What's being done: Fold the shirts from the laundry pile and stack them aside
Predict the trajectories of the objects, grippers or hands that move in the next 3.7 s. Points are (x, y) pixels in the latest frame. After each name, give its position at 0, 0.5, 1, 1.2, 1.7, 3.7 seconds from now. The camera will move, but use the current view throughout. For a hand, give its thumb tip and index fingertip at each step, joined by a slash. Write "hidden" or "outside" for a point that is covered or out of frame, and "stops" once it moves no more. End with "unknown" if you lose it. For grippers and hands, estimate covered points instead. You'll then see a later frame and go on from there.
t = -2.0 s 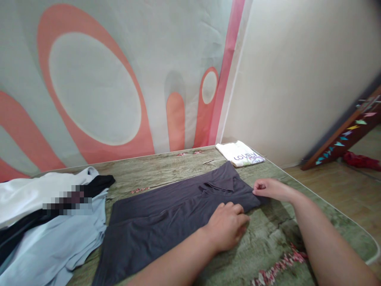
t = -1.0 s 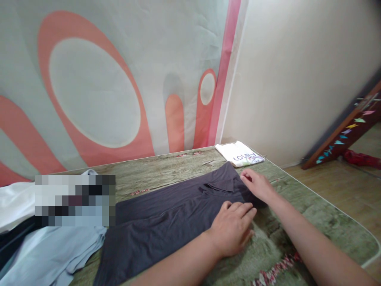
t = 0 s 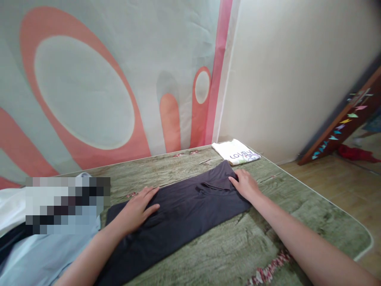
dark gray T-shirt: (180, 212) (178, 219) (186, 217) (181, 222) (175, 221) (163, 227)
left hand: (159, 205)/(160, 191) (141, 234)/(142, 211) unknown
right hand: (231, 178)/(234, 178) (219, 170)/(217, 167) (185, 162)/(180, 157) (185, 179)/(187, 168) (169, 176)/(171, 167) outside

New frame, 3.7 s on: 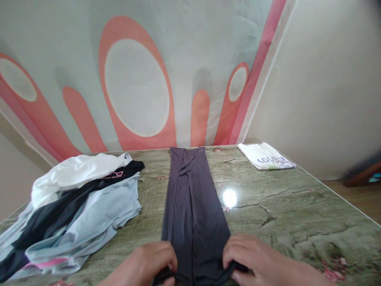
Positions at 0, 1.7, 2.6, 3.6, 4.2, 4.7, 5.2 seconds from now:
dark gray T-shirt: (192, 207) (193, 235) (189, 211) (183, 198) (175, 191) (174, 188) (207, 227)
right hand: (234, 269)/(227, 269) (234, 226)/(223, 227) (205, 176)/(201, 173) (210, 184)/(212, 184) (214, 182)/(201, 180) (209, 182)/(200, 182) (243, 186)/(238, 179)

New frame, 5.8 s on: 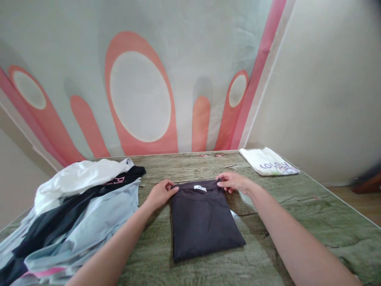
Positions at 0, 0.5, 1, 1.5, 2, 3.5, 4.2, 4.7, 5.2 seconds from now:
dark gray T-shirt: (204, 219) (204, 217) (204, 219) (204, 215) (205, 217) (202, 215) (200, 205) stops
left hand: (177, 188)/(175, 187) (186, 183)/(188, 183) (196, 187)/(195, 185) (193, 182)/(196, 180) (213, 206)/(209, 186) (178, 184)/(173, 186) (179, 179)/(175, 174) (177, 178)/(175, 178) (179, 181)/(176, 180)
right hand: (218, 185)/(217, 180) (215, 178)/(214, 175) (207, 183)/(206, 184) (210, 179)/(206, 180) (219, 175)/(213, 174) (218, 178)/(219, 179) (219, 177)/(219, 171) (217, 174)/(215, 173) (215, 179)/(216, 177)

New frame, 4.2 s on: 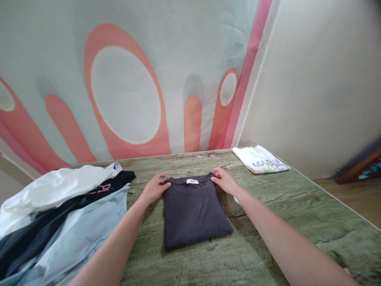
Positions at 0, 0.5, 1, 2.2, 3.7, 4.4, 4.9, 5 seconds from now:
dark gray T-shirt: (194, 210) (195, 208) (194, 210) (194, 210) (195, 205) (196, 197) (239, 179) (253, 174)
left hand: (170, 184)/(167, 178) (168, 182)/(166, 183) (171, 185)/(168, 185) (170, 181)/(169, 179) (174, 190)/(172, 193) (181, 187)/(179, 183) (225, 170)/(222, 164) (236, 167)/(233, 161)
right hand: (212, 178)/(212, 172) (210, 176)/(208, 174) (208, 181)/(209, 178) (209, 178)/(206, 176) (209, 186)/(209, 188) (209, 179)/(206, 178) (249, 164)/(245, 162) (262, 160)/(257, 159)

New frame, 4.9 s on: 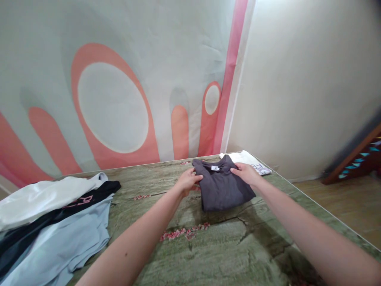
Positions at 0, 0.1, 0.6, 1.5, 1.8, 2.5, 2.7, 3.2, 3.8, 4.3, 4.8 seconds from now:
dark gray T-shirt: (221, 185) (235, 180) (247, 162) (244, 161) (245, 161) (244, 165) stops
white buttoned blouse: (45, 197) (45, 197) (45, 197) (45, 197) (45, 197) (45, 197) (45, 197) (38, 202) (95, 200) (171, 219) (166, 221)
left hand: (206, 178)/(204, 172) (217, 174)/(215, 168) (240, 161)/(232, 154) (238, 163)/(230, 155) (240, 168)/(228, 159) (230, 217)/(237, 212) (189, 238)/(199, 238) (17, 209)/(14, 202) (170, 195)/(172, 197) (170, 208)/(173, 199) (125, 207)/(127, 209)
right hand: (230, 170)/(227, 169) (242, 166)/(238, 165) (254, 152)/(254, 149) (257, 159)/(254, 154) (259, 160)/(256, 157) (244, 165)/(244, 161) (238, 168)/(235, 164) (196, 201)/(191, 197) (196, 201)/(191, 197) (195, 204)/(194, 194) (192, 218)/(189, 217)

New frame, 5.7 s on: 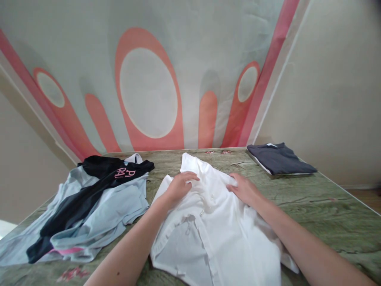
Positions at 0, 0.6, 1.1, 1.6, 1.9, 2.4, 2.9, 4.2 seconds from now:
white buttoned blouse: (214, 222) (216, 218) (205, 220) (205, 218) (206, 207) (205, 204) (205, 203) (219, 212)
left hand: (188, 186)/(198, 183) (185, 189)/(187, 186) (173, 178)/(171, 173) (161, 190)/(158, 189) (165, 169)/(162, 160) (187, 180)/(185, 172) (184, 203)/(189, 195) (184, 185)/(188, 181)
right hand: (231, 185)/(231, 180) (237, 183)/(234, 184) (231, 188)/(235, 186) (258, 197)/(260, 197) (258, 165)/(260, 159) (252, 176)/(255, 176) (258, 205)/(262, 201) (259, 172)/(266, 173)

